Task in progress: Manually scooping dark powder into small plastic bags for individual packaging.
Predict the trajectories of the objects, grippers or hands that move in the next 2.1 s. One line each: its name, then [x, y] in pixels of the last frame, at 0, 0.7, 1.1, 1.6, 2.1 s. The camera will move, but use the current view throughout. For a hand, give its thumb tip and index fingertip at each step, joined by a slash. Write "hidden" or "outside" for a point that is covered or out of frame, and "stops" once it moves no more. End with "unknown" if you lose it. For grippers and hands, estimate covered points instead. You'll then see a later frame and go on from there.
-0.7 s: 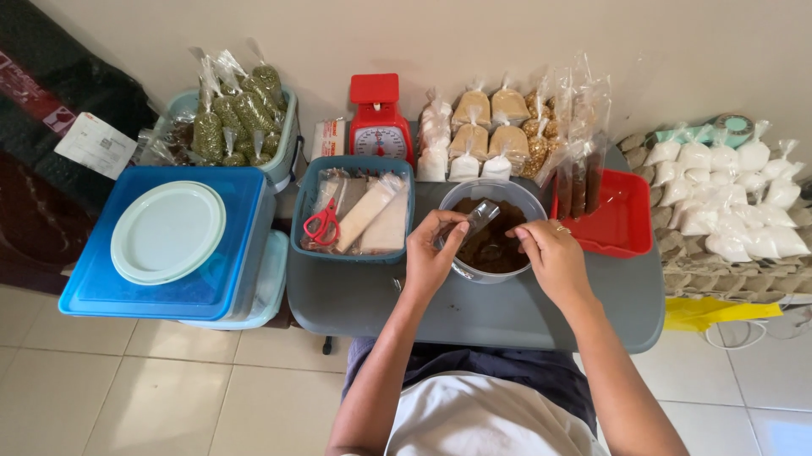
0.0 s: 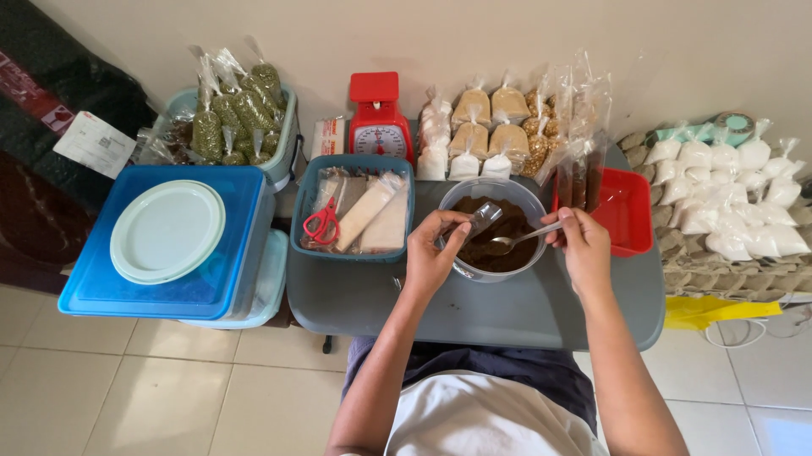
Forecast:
metal spoon: [528, 236] [555, 198] [548, 199] [528, 204] [504, 206]
right hand: [565, 210]/[545, 219] [612, 167]/[586, 178] [595, 164]/[569, 177] [567, 167]/[545, 183] [519, 182]/[513, 199]

